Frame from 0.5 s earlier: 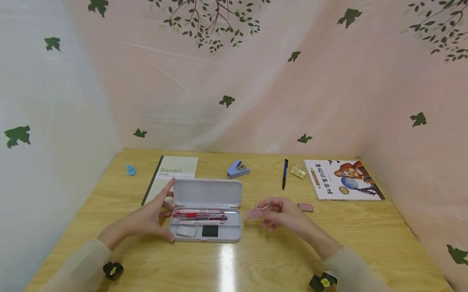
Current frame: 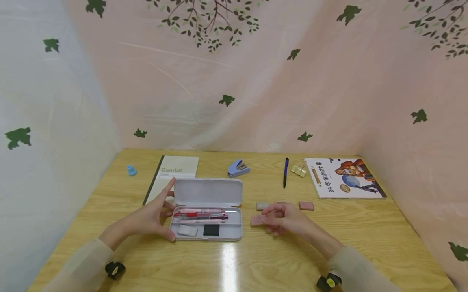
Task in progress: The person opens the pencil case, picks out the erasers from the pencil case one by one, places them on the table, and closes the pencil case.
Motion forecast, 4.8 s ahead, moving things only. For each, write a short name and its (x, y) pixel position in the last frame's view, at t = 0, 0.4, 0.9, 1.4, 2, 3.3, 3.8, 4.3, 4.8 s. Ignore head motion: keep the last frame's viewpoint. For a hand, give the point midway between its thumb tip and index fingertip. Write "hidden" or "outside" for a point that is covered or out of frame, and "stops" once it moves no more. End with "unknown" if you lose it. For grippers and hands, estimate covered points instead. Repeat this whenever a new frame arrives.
right hand: (264, 218) (263, 219) (267, 220) (272, 219) (262, 210) (198, 230) (195, 229) (191, 228) (190, 234)

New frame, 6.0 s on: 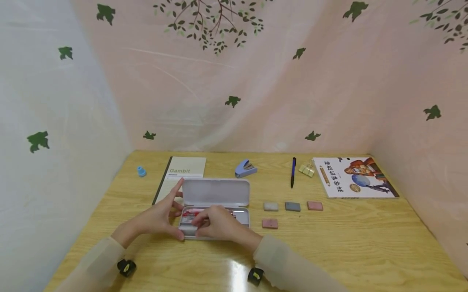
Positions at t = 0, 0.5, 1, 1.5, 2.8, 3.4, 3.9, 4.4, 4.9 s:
white eraser: (189, 230) (189, 229) (209, 220) (264, 210) (292, 222) stops
right hand: (194, 230) (195, 227) (218, 218) (272, 209) (298, 218) (299, 216) (288, 211) (239, 222) (222, 227)

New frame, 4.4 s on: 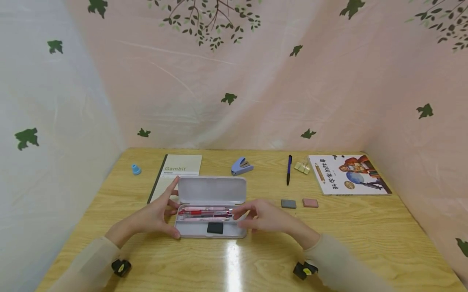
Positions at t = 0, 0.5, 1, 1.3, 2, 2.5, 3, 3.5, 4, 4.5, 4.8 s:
black eraser: (215, 228) (215, 228) (212, 231) (212, 230) (212, 231) (213, 231) (212, 228) (228, 213) (268, 204) (311, 213) (315, 221)
right hand: (235, 220) (218, 225) (215, 228) (217, 224) (216, 229) (215, 233) (215, 227) (232, 210) (275, 203) (315, 210) (319, 218)

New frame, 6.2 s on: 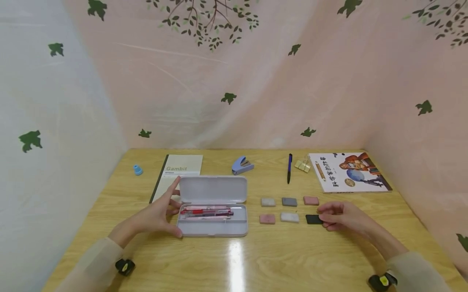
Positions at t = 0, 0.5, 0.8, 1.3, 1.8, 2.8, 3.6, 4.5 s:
pale lilac pencil case: (213, 206) (212, 206) (212, 206) (213, 207) (213, 207) (213, 208) (212, 217) (211, 218)
right hand: (319, 214) (320, 208) (316, 191) (284, 185) (259, 189) (249, 197) (247, 206) (246, 213)

